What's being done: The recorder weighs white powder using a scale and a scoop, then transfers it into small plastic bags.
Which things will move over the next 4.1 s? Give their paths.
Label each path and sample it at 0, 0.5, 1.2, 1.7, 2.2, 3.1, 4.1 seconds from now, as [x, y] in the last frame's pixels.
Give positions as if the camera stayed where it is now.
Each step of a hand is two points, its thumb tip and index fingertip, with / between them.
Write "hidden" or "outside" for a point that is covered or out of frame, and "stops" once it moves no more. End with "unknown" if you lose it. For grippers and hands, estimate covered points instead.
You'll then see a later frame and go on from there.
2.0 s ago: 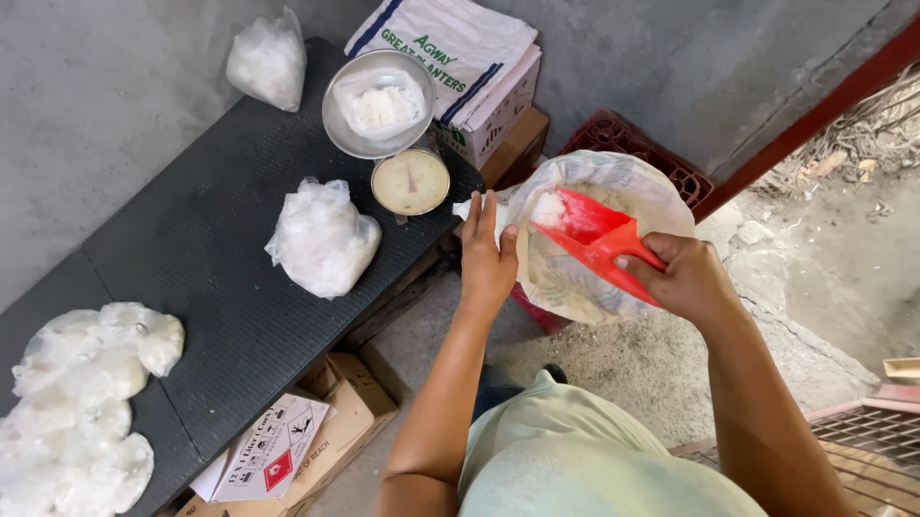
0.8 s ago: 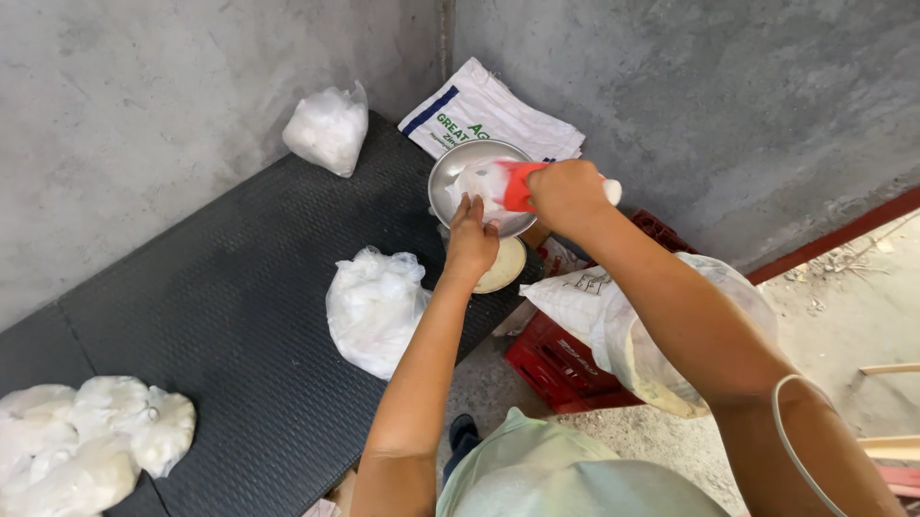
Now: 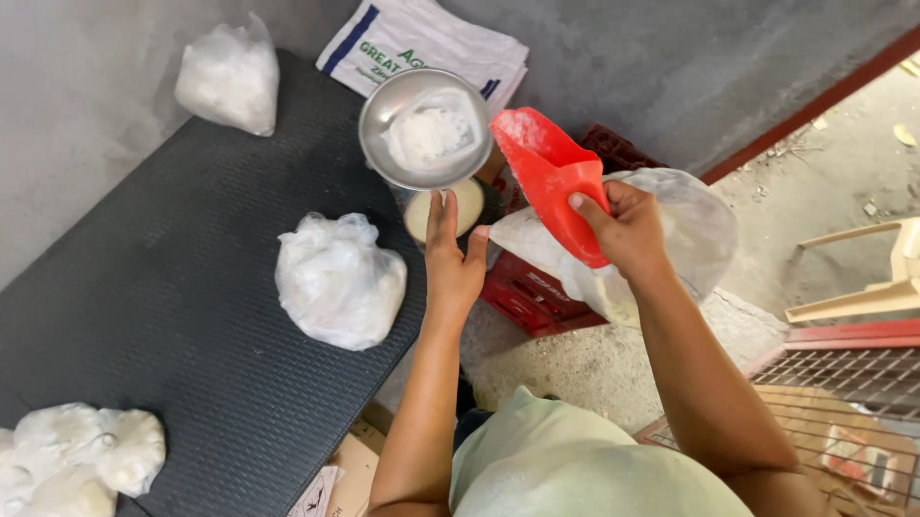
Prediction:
red plastic scoop: [558, 180] [771, 254] [716, 286] [655, 269] [646, 261] [662, 259] [617, 225]
large open white woven sack: [640, 244] [640, 244] [662, 240] [642, 248] [660, 241] [698, 233] [732, 261]
left hand: [482, 228]/[451, 190] [614, 273]/[585, 234] [678, 265]/[666, 220] [628, 250]/[620, 214] [631, 248]/[623, 215] [644, 251]/[638, 214] [540, 243]/[511, 209]
right hand: [574, 197]/[575, 206] [788, 273]/[779, 277] [726, 296]/[716, 311] [654, 274]/[648, 278] [644, 267]/[639, 277] [666, 273]/[660, 280] [650, 229]/[649, 237]

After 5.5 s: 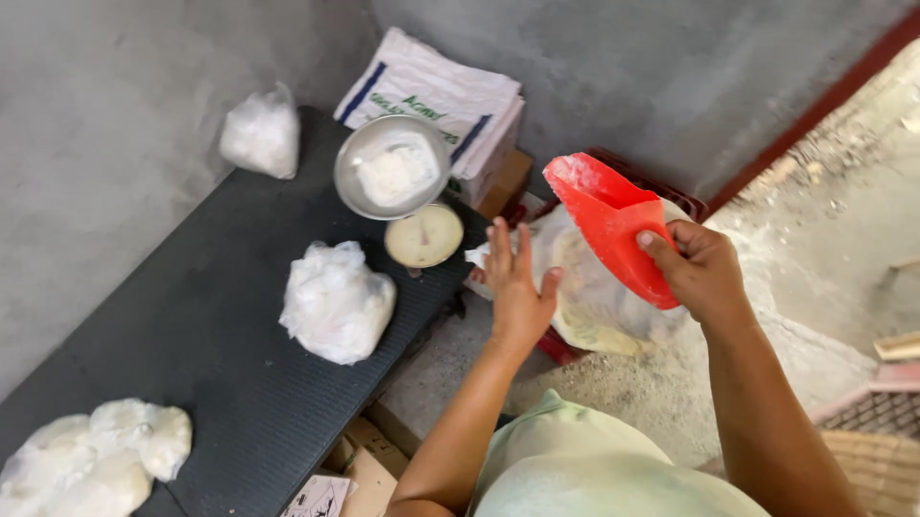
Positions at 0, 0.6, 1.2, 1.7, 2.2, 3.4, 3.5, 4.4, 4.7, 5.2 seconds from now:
red plastic scoop: [615, 225] [659, 305] [618, 283] [614, 270] [610, 260] [585, 264] [560, 250] [392, 172] [434, 192] [633, 242]
large open white woven sack: [604, 280] [652, 258] [625, 262] [626, 263] [629, 272] [618, 275] stops
left hand: [559, 269]/[520, 224] [578, 275]/[546, 245] [572, 267]/[547, 243] [568, 261]/[555, 241] [571, 265]/[559, 244] [496, 281]/[471, 253] [474, 276]/[446, 249] [379, 221]/[362, 197] [408, 246]/[382, 213] [545, 266]/[523, 237]
right hand: [646, 235]/[640, 244] [673, 320]/[681, 328] [626, 299]/[631, 306] [622, 287]/[627, 294] [616, 272]/[622, 278] [624, 276]/[625, 275] [594, 259]/[601, 261] [404, 186]/[426, 183] [448, 193]/[472, 195] [667, 242]/[665, 263]

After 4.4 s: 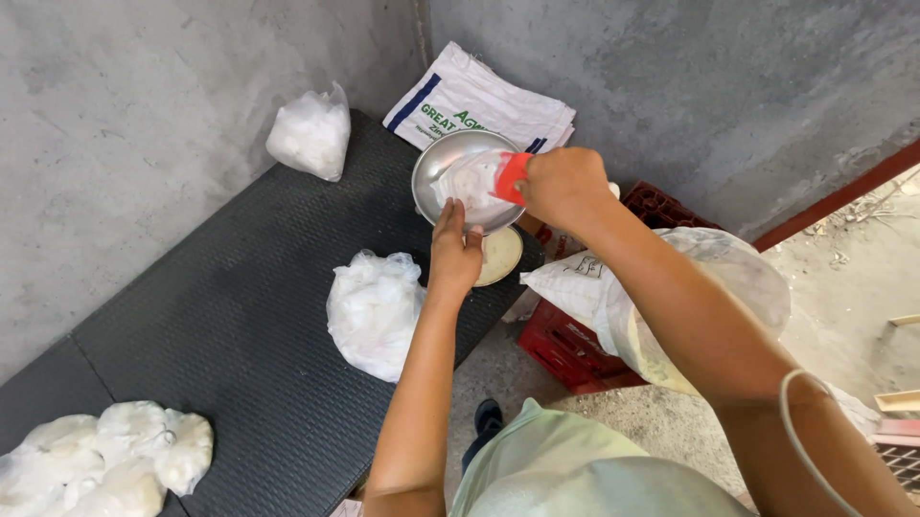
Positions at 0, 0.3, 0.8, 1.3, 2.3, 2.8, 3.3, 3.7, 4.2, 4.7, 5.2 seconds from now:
red plastic scoop: [510, 177] [558, 202] [776, 271] [800, 337] [709, 302] [692, 307] [683, 292] [685, 292] [733, 322] [723, 269] [546, 201]
large open white woven sack: [683, 306] [683, 306] [683, 306] [714, 264] [685, 303] [686, 303] [691, 305] [692, 308] [699, 302] [692, 309] [692, 309]
left hand: [477, 228]/[458, 201] [523, 256]/[498, 219] [655, 289]/[628, 256] [698, 226]/[685, 207] [665, 270]/[654, 247] [664, 273]/[655, 250] [665, 273]/[658, 251] [663, 275]/[657, 253] [668, 286]/[659, 256] [595, 281]/[577, 252] [494, 237]/[472, 212]
right hand: [524, 192]/[544, 191] [577, 204]/[595, 209] [808, 275]/[796, 296] [822, 345]/[816, 362] [716, 317]/[720, 327] [703, 324]/[705, 332] [685, 313]/[693, 319] [691, 310]/[697, 314] [754, 343]/[756, 341] [749, 288]/[754, 284] [556, 211]/[566, 197]

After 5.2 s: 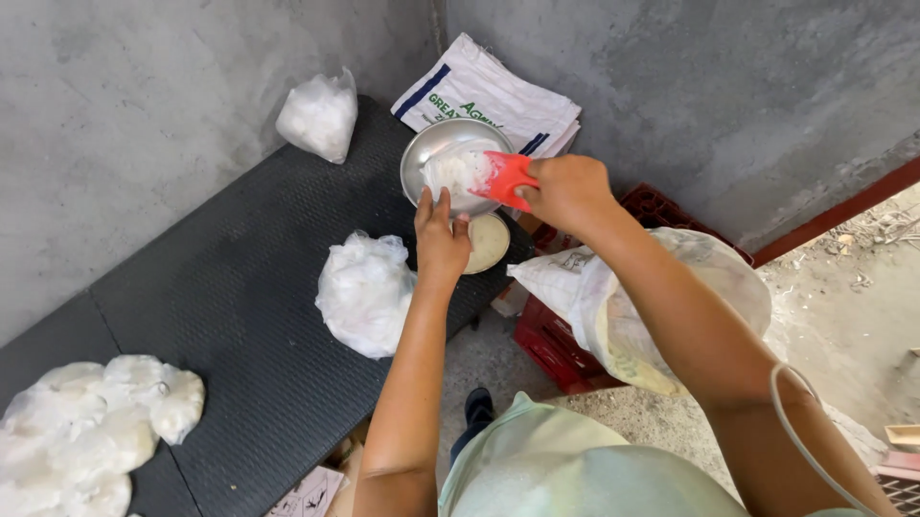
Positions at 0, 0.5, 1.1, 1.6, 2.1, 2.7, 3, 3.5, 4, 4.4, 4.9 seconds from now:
red plastic scoop: [503, 178] [531, 177] [703, 294] [640, 290] [660, 342] [640, 280] [643, 304] stops
small clear plastic bag of white powder: [456, 172] [466, 160] [466, 160] [466, 160] [466, 160] [466, 160] [466, 160] [455, 172] [432, 119] [443, 132] [446, 129]
large open white woven sack: [664, 307] [664, 307] [666, 293] [660, 286] [652, 283] [660, 295] stops
left hand: [464, 216]/[444, 190] [481, 233]/[461, 199] [609, 292]/[600, 257] [625, 319]/[601, 276] [606, 309]/[593, 269] [610, 306]/[589, 266] [539, 244]/[516, 206] [434, 192]/[420, 172] [388, 86]/[387, 81] [416, 87]/[393, 57] [455, 150]/[456, 142]
right hand: [517, 191]/[530, 178] [539, 189]/[556, 183] [755, 297]/[756, 312] [663, 302]/[672, 306] [692, 324]/[694, 330] [675, 291]/[674, 276] [618, 237]/[619, 228] [472, 161]/[480, 138] [495, 72]/[520, 4] [435, 101]/[440, 88] [447, 46]/[450, 10]

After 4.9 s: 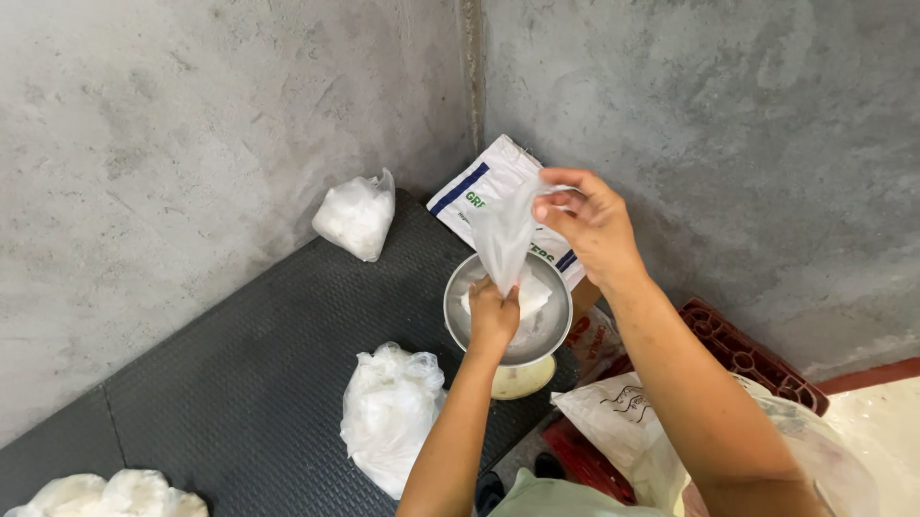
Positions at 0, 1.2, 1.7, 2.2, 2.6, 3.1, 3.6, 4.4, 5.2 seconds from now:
small clear plastic bag of white powder: [507, 266] [521, 309] [593, 285] [515, 305] [532, 288] [507, 293] [523, 306] [533, 308] [533, 308]
left hand: [516, 288]/[516, 277] [518, 304]/[513, 297] [551, 283]/[566, 276] [498, 296]/[510, 283] [521, 292]/[527, 291] [517, 298]/[521, 298] [525, 303]/[519, 298] [476, 359]/[444, 321] outside/[582, 494]
right hand: [532, 218]/[537, 180] [571, 308]/[570, 324] [506, 334]/[492, 340] [532, 304]/[519, 275] [533, 308]/[533, 297] [529, 299]/[531, 289] [530, 285]/[532, 283] [598, 375]/[605, 360] outside

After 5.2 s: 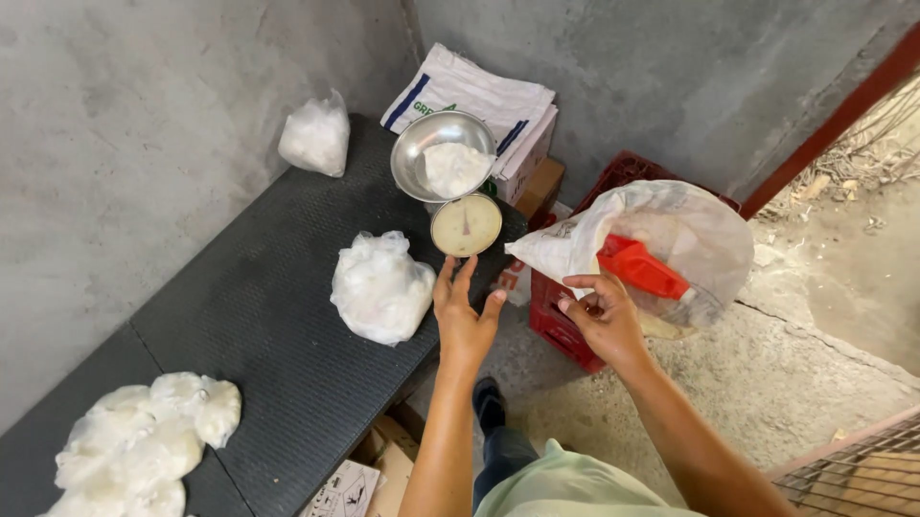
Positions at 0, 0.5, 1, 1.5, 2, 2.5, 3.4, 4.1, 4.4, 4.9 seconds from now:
small clear plastic bag of white powder: [456, 168] [456, 168] [443, 173] [434, 175] [308, 285] [237, 435] [176, 464] [203, 451] stops
left hand: [501, 293]/[472, 257] [414, 231]/[388, 199] [426, 186]/[416, 144] [404, 162]/[401, 157] [267, 304]/[264, 306] [195, 478]/[191, 482] [150, 490]/[146, 491] [198, 436]/[186, 430] [251, 392]/[246, 381] [340, 320]/[338, 309]
right hand: [563, 302]/[568, 286] [473, 230]/[478, 205] [439, 186]/[438, 137] [453, 155]/[438, 140] [309, 262]/[293, 257] [222, 413]/[209, 416] [165, 436]/[152, 445] [212, 418]/[199, 413] [262, 391]/[251, 377] [349, 330]/[340, 313]

